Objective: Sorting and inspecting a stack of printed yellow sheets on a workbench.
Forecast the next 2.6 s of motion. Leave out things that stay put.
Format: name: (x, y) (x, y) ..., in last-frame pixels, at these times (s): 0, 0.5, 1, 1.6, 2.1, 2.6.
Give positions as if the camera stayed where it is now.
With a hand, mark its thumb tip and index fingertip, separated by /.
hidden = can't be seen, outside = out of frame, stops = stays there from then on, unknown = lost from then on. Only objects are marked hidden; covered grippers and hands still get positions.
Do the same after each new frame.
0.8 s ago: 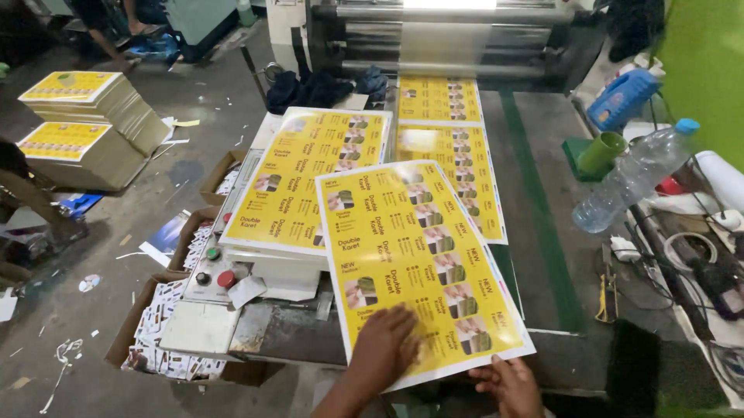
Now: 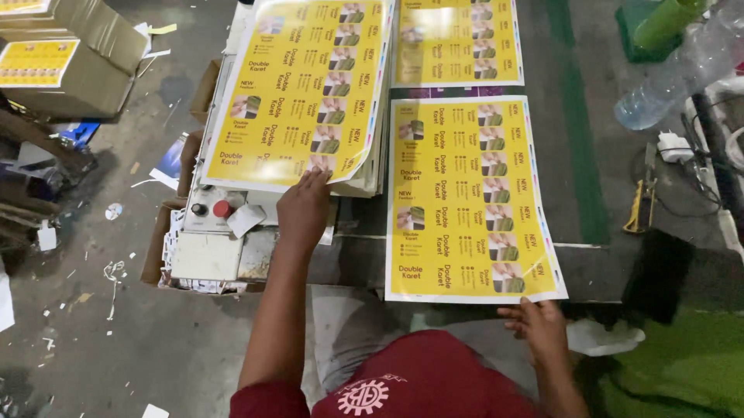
yellow printed sheet: (468, 200) (452, 140) outside stops
yellow printed sheet: (298, 91) (289, 89) (392, 177) (478, 187) (456, 176) (465, 136)
yellow printed sheet: hidden hidden (279, 77) (297, 77) (309, 101) (332, 136)
left hand: (324, 190)/(323, 175) (326, 193)/(330, 175) (457, 286)/(455, 259) (344, 198)/(316, 166) (336, 202)/(336, 181) (386, 231)/(388, 213)
right hand: (527, 301)/(522, 295) (511, 237)/(514, 230) (471, 271)/(461, 264) (541, 296)/(534, 295) (515, 278)/(508, 277) (496, 265)/(492, 253)

